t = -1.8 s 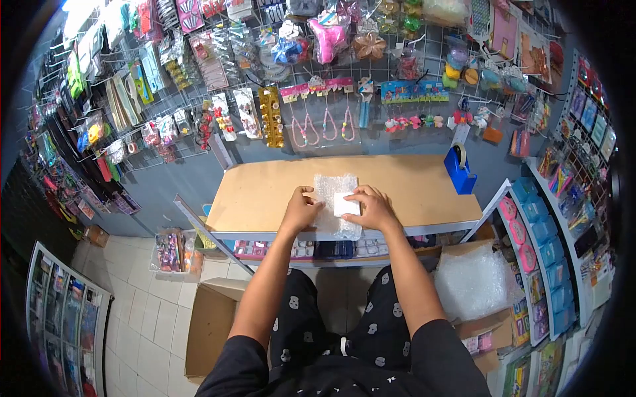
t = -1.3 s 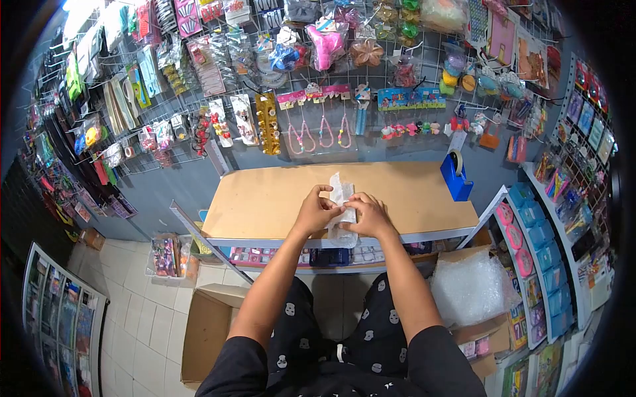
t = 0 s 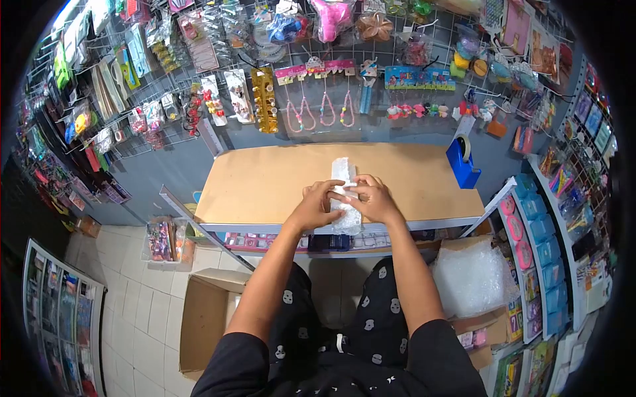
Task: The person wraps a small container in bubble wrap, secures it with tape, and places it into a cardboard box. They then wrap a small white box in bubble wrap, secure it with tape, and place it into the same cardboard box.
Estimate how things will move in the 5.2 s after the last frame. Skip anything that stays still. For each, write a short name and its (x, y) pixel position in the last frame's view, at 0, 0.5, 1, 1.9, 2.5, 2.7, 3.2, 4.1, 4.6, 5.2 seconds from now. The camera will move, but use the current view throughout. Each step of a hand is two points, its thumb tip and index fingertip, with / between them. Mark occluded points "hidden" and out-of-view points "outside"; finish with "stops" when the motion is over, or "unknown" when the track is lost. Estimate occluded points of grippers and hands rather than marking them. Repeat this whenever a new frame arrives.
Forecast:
left hand: (341, 214)/(341, 184) (343, 216)/(344, 186) (346, 216)/(351, 192) (347, 218)/(354, 198) (346, 212)/(349, 205) (347, 223)/(341, 212) (349, 214)/(347, 192) (342, 202)/(339, 198) (342, 203)/(344, 199) (340, 195)/(343, 177)
right hand: (350, 200)/(347, 188) (352, 195)/(348, 178) (377, 193)/(368, 181) (362, 231)/(351, 224) (355, 216)/(354, 210) (354, 208)/(356, 203) (355, 197)/(361, 196) stops

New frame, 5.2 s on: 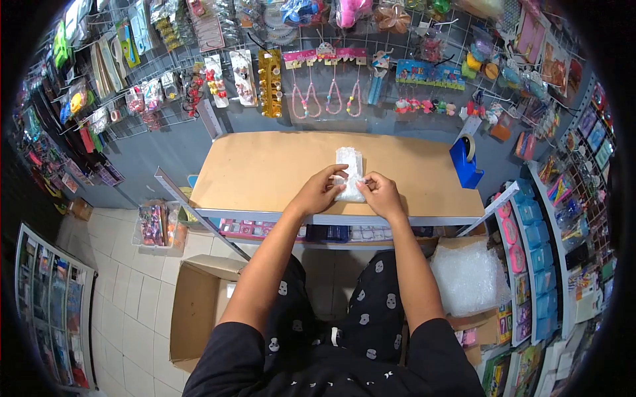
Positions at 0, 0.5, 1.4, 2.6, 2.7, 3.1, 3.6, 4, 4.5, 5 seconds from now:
bubble wrap sheet: (349, 177) (350, 176) (357, 189) (349, 202) (347, 202) (346, 203) (346, 204) (347, 204) (349, 201) (349, 197)
left hand: (344, 186)/(347, 168) (341, 184)/(334, 177) (332, 183)/(339, 174) (341, 218)/(349, 183) (336, 231)/(351, 184) (329, 218)/(354, 189) (326, 214)/(356, 190) (327, 216)/(358, 196) (326, 214)/(359, 196) (348, 208)/(352, 186)
right hand: (357, 183)/(363, 184) (357, 184)/(364, 182) (394, 175)/(395, 178) (365, 211)/(353, 205) (367, 217)/(353, 208) (364, 225)/(349, 213) (366, 220)/(339, 205) (368, 217)/(336, 213) (361, 214)/(337, 210) (347, 206)/(340, 192)

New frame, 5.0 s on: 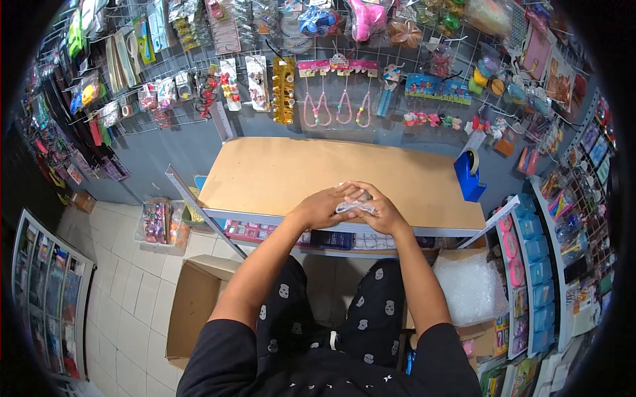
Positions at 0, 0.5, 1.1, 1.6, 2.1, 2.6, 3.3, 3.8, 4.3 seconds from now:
left hand: (354, 216)/(358, 194) (351, 203)/(354, 186) (350, 198)/(351, 180) (345, 193)/(346, 178) (345, 196)/(349, 189) (352, 207)/(353, 194) stops
right hand: (353, 214)/(347, 200) (360, 198)/(361, 191) (358, 190)/(361, 190) (356, 192)/(361, 189) (359, 190)/(361, 187) (362, 189)/(364, 187) (482, 178)/(482, 178) (479, 181)/(479, 184) (477, 179)/(478, 185)

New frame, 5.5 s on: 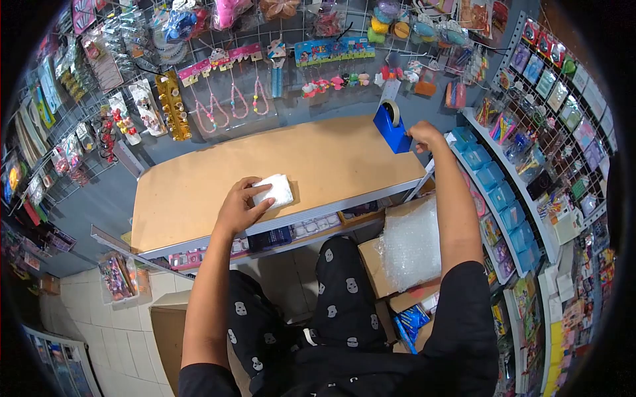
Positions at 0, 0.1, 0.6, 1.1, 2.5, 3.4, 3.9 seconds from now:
strip of clear tape: hidden hidden hidden hidden (407, 136) (354, 190) (315, 199)
right hand: (406, 134)/(410, 137) (406, 134)/(409, 137) (408, 136)/(411, 138) (406, 137)/(407, 141) (407, 137)/(408, 140) (351, 187)/(350, 180) (315, 200)/(320, 176)

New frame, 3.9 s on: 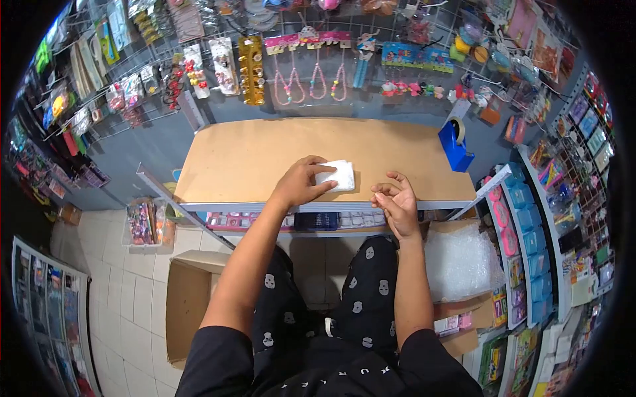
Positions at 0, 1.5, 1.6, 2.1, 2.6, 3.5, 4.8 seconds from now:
strip of clear tape: (378, 193) (345, 170) (345, 170) (343, 170) (340, 167) (333, 166) (343, 174)
left hand: (333, 185)/(333, 171) (319, 167)/(315, 163) (317, 166)/(312, 163) (325, 173)/(323, 166) (330, 180)/(324, 162) (329, 181)/(324, 169) (334, 190)/(336, 173)
right hand: (378, 194)/(386, 172) (338, 178)/(349, 150) (336, 179)/(350, 150) (339, 179)/(351, 152) (340, 164)/(340, 146) (333, 159)/(335, 147) (346, 175)/(346, 165)

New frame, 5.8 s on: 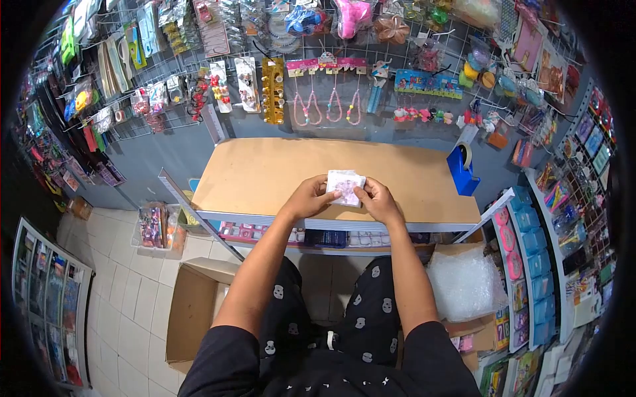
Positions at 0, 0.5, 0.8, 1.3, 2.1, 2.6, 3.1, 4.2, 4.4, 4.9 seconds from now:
bubble wrap sheet: (346, 188) (344, 184) (325, 176) (239, 266) (230, 321) (253, 319) (251, 316) hidden hidden hidden
small white box: (346, 189) (344, 185) (325, 178) (239, 266) (230, 321) (253, 319) (251, 316) hidden hidden hidden
left hand: (339, 194)/(341, 182) (338, 190)/(339, 181) (320, 192)/(313, 177) (239, 277)/(231, 268) (227, 319)/(230, 323) (251, 323)/(248, 327) (249, 320)/(248, 326) (305, 190)/(299, 177) (309, 191)/(303, 183) (310, 189)/(300, 183)
right hand: (353, 188)/(351, 183) (356, 186)/(355, 179) (361, 183)/(359, 176) (360, 187)/(360, 180) (372, 184)/(372, 176) (374, 184)/(375, 176) (368, 188)/(371, 179) (353, 193)/(358, 187) (353, 194)/(357, 187) (360, 200)/(362, 200)

